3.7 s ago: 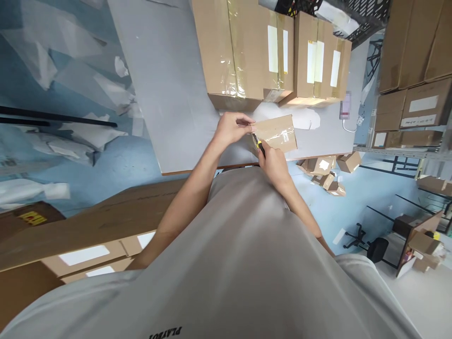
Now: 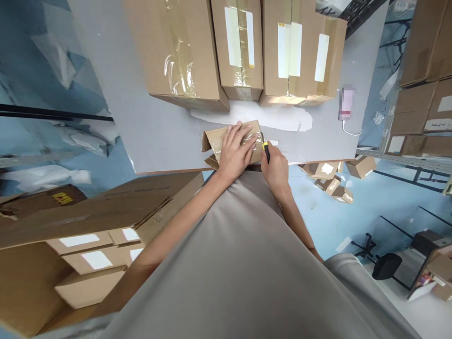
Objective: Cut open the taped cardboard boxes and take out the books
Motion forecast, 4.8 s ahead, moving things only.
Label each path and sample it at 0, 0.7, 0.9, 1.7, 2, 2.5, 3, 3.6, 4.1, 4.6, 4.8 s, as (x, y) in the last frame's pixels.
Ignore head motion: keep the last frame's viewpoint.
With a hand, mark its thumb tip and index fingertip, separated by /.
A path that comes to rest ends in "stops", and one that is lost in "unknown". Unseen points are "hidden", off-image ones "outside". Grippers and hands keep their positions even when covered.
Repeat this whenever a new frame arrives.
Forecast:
small taped cardboard box: (234, 144) (236, 145) (236, 147) (239, 145) (238, 144) (240, 148) (242, 148) (256, 142) (233, 139) (230, 139) (229, 145)
black and yellow utility knife: (266, 148) (271, 153) (273, 154) (297, 137) (292, 143) (277, 162) stops
left hand: (256, 146)/(259, 137) (256, 145)/(258, 137) (255, 147)/(259, 139) (212, 147)/(200, 128) (209, 150)/(197, 135) (212, 150)/(206, 135) (197, 144)/(207, 144) (224, 133)/(234, 137) (198, 136)/(200, 132) (198, 147)/(199, 146) (196, 154)/(199, 157)
right hand: (265, 151)/(264, 141) (267, 153)/(265, 152) (268, 162)/(266, 162) (292, 143)/(296, 136) (277, 136)/(273, 122) (273, 133)/(259, 121) (260, 145)/(263, 136) (294, 134)/(294, 129) (261, 137)/(258, 136) (263, 136)/(261, 135) (250, 135)/(254, 122)

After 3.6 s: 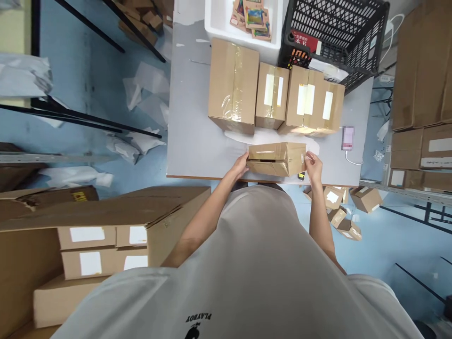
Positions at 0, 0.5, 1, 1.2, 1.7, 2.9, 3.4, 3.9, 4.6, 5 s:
small taped cardboard box: (273, 159) (254, 155) (253, 153) (251, 157) (251, 157) (252, 158) (254, 160) (255, 159) (253, 155) (252, 163)
pink illustrated book: hidden hidden hidden hidden (250, 156) (250, 156) (250, 156) (249, 158) (254, 149) (269, 133)
translucent white wrapping bag: hidden hidden hidden hidden (248, 156) (237, 156) (244, 157) (245, 159) (248, 154) (264, 154)
left hand: (247, 150)/(254, 154) (229, 150)/(230, 147) (228, 157)/(228, 157) (226, 162)/(227, 165) (234, 178)/(232, 164) (237, 165)/(233, 153) (251, 165)/(251, 166) (253, 166)/(251, 166) (249, 156)/(250, 157) (247, 137)/(248, 139)
right hand: (305, 155)/(304, 151) (276, 156)/(273, 156) (281, 153)/(277, 154) (269, 152)/(273, 143) (271, 134)/(271, 133) (286, 162)/(283, 159) (271, 160)/(267, 157) unknown

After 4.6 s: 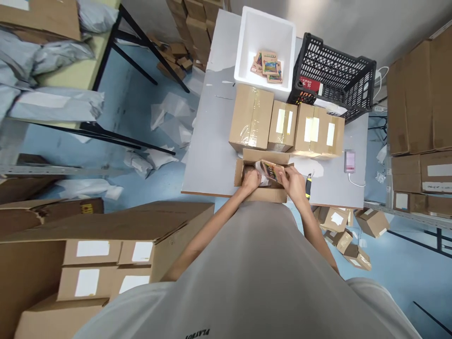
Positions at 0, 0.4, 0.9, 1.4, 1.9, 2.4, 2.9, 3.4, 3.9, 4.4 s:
pink illustrated book: (273, 172) (293, 164) (287, 174) (279, 162) (293, 169) (312, 179) (351, 184) (340, 183) (342, 181) (355, 180)
translucent white wrapping bag: (260, 174) (281, 175) stops
left hand: (259, 175)/(260, 176) (262, 160)/(261, 161) (274, 169)/(271, 168) (266, 164)/(263, 160) (280, 175)/(276, 169) (281, 171)/(277, 168) (310, 183)/(310, 178) (287, 170)/(285, 169) (302, 176)/(296, 171) (314, 186)/(314, 175)
right hand: (280, 171)/(280, 177) (303, 165)/(299, 169) (291, 158)/(290, 158) (285, 165)/(286, 162) (287, 167)/(281, 169) (305, 171)/(299, 163) (308, 179)/(303, 168) (323, 175)/(312, 169) (326, 173)/(316, 166) (321, 174)/(312, 174)

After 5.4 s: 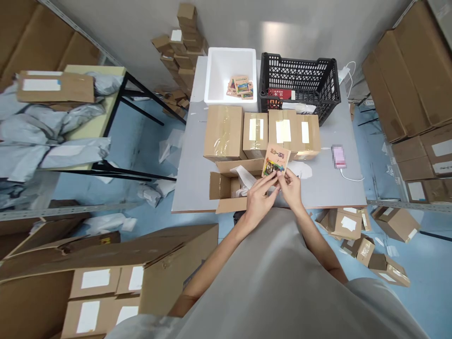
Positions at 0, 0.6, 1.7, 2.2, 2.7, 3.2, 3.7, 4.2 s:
pink illustrated book: (275, 162) (275, 172) (273, 174) (270, 170) (289, 170) (271, 186) (240, 87) (240, 85)
left hand: (277, 184)/(279, 176) (266, 177)/(264, 168) (256, 172)/(257, 174) (261, 176)/(264, 172) (293, 186)/(301, 184) (260, 195)/(260, 183) (211, 104)/(205, 88) (207, 174)/(206, 170)
right hand: (276, 172)/(274, 172) (283, 175)/(281, 172) (282, 175)/(282, 179) (281, 176)/(279, 175) (285, 179)/(287, 173) (279, 191)/(278, 180) (245, 98)/(249, 85) (272, 167)/(272, 167)

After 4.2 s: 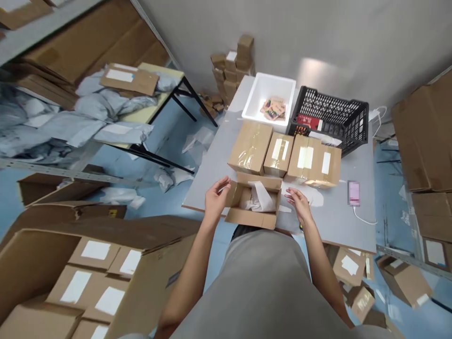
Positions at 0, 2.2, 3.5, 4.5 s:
small taped cardboard box: (254, 201) (393, 320) (369, 271) (369, 271)
right hand: (289, 191)/(288, 189) outside (307, 236)/(304, 232) (265, 194)/(264, 192)

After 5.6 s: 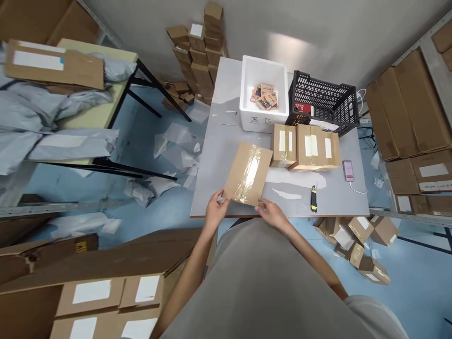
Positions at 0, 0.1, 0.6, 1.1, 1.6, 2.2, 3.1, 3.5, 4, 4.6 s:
large taped cardboard box: (249, 174) (248, 176) (245, 183) (259, 197) (261, 191) (263, 190) (265, 189) (264, 193) (263, 192) (265, 188)
left hand: (228, 198)/(221, 191) (225, 200)/(217, 193) (242, 209)/(240, 210) (234, 200)/(226, 194) (238, 187)/(224, 180) (245, 196)/(241, 195) (220, 193)/(231, 191) (232, 193)/(236, 191) (236, 209)/(233, 197) (242, 205)/(239, 194)
right hand: (255, 205)/(256, 197) (257, 192)/(258, 186) (265, 160)/(267, 156) (289, 206)/(290, 199) (289, 191)/(289, 187) (285, 197)/(283, 196) (297, 196)/(295, 193) (294, 196)/(292, 192) (289, 206)/(288, 198) (285, 209)/(285, 201)

